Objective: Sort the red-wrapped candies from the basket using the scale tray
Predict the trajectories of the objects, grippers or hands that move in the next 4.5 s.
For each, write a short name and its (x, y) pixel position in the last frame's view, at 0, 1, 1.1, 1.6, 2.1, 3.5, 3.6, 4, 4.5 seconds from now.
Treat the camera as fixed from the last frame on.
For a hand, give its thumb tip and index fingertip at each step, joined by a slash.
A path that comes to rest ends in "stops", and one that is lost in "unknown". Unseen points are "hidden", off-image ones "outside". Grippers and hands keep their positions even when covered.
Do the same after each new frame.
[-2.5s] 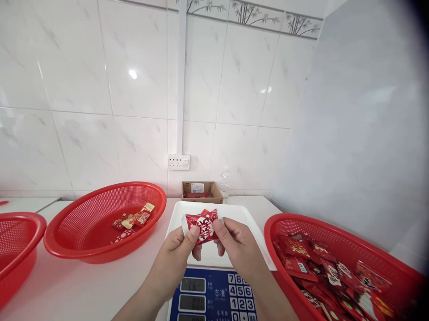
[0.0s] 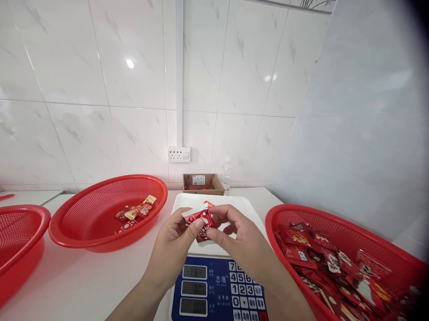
red candy packet with white round logo: (200, 223) (191, 233) (193, 233) (191, 236) (199, 231) (204, 223) (204, 225) (203, 228) (200, 216)
left hand: (204, 218)/(205, 216) (188, 210)/(187, 230) (189, 209)/(184, 230) (179, 206)/(187, 217) (190, 208)/(189, 218) (197, 216)/(196, 218) (195, 217)/(193, 218) (193, 218)/(189, 222) (186, 204)/(192, 205)
right hand: (207, 225)/(205, 216) (205, 220)/(215, 242) (205, 219)/(215, 241) (206, 220)/(219, 242) (214, 212)/(223, 235) (219, 214)/(213, 216) (220, 215)/(215, 219) (219, 216)/(216, 224) (214, 223)/(207, 218)

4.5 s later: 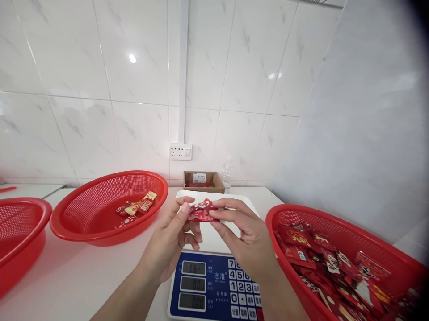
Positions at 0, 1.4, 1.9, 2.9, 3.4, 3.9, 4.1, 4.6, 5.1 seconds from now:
red candy packet with white round logo: (202, 212) (207, 227) (203, 225) (210, 211) (201, 211) (202, 206) stops
red and yellow snack packet: hidden hidden hidden hidden hidden hidden hidden (315, 260) (295, 250)
left hand: (188, 201)/(193, 202) (202, 214)/(210, 214) (192, 210)/(202, 220) (186, 201)/(186, 199) (185, 201)/(187, 199) (196, 215)/(202, 223) (235, 258)/(239, 240) (229, 275)/(228, 256) (234, 275)/(231, 260)
right hand: (215, 220)/(208, 215) (218, 212)/(217, 228) (219, 212)/(214, 228) (213, 213)/(210, 216) (202, 227)/(200, 216) outside outside (297, 292)/(289, 296) (311, 278)/(308, 263)

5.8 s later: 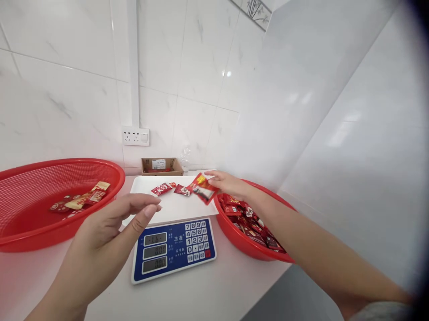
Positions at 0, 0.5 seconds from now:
red and yellow snack packet: (203, 188) (166, 198)
left hand: (153, 210)/(153, 204) (147, 204)/(150, 204)
right hand: (209, 182)/(202, 174) (162, 203)/(165, 189)

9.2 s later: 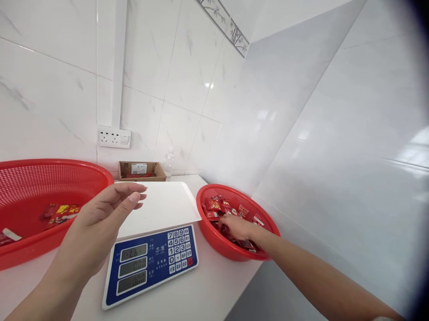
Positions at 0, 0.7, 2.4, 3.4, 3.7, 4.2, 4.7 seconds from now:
small bright red candy packet: hidden (158, 199) (140, 196) stops
square dark red packet with cream label: hidden (178, 208) (158, 201) stops
left hand: (139, 193)/(140, 189) (142, 192)/(143, 191) (138, 194)/(136, 192) (145, 198)/(143, 197) (147, 200)/(145, 199) (147, 202)/(147, 200) (171, 216)/(169, 197)

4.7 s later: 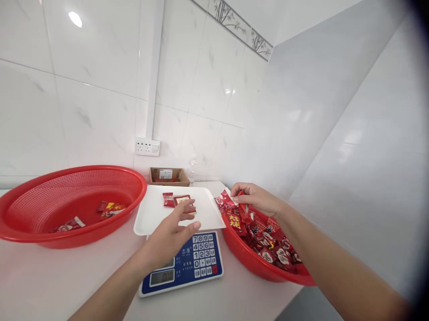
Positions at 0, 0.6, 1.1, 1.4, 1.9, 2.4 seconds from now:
red and white candy packet: (225, 200) (173, 203) (172, 212) stops
red packet with black and white picture: (245, 211) (215, 214) (211, 222) (196, 219) (188, 214) (198, 209)
left hand: (198, 219)/(195, 201) (177, 204)/(174, 199) (170, 216)/(179, 213) (169, 216)/(177, 208) (169, 217)/(178, 212) (166, 217)/(171, 210)
right hand: (233, 201)/(233, 198) (202, 202)/(203, 200) (195, 211)/(196, 211) (191, 201)/(190, 200) (185, 215)/(182, 205) (170, 217)/(169, 202)

